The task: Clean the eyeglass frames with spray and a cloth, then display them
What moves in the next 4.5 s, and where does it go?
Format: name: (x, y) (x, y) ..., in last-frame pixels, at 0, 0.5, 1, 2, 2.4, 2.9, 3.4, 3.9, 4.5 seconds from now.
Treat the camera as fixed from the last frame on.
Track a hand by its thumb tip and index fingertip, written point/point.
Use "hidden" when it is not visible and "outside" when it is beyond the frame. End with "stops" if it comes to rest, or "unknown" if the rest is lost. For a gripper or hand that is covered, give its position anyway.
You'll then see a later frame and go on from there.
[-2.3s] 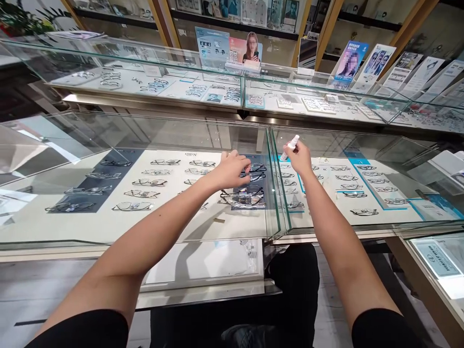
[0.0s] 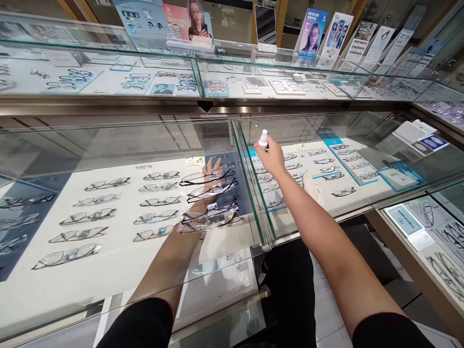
thin metal-rimmed eyeglasses: (215, 170) (217, 198) (218, 223) (214, 165) (212, 154) (214, 157) stops
right hand: (255, 143)/(258, 147) (254, 144)/(257, 147) (254, 144)/(257, 146) (251, 145)/(259, 140) (248, 144)/(257, 138) (254, 139)/(260, 136) (267, 132)/(271, 126) stops

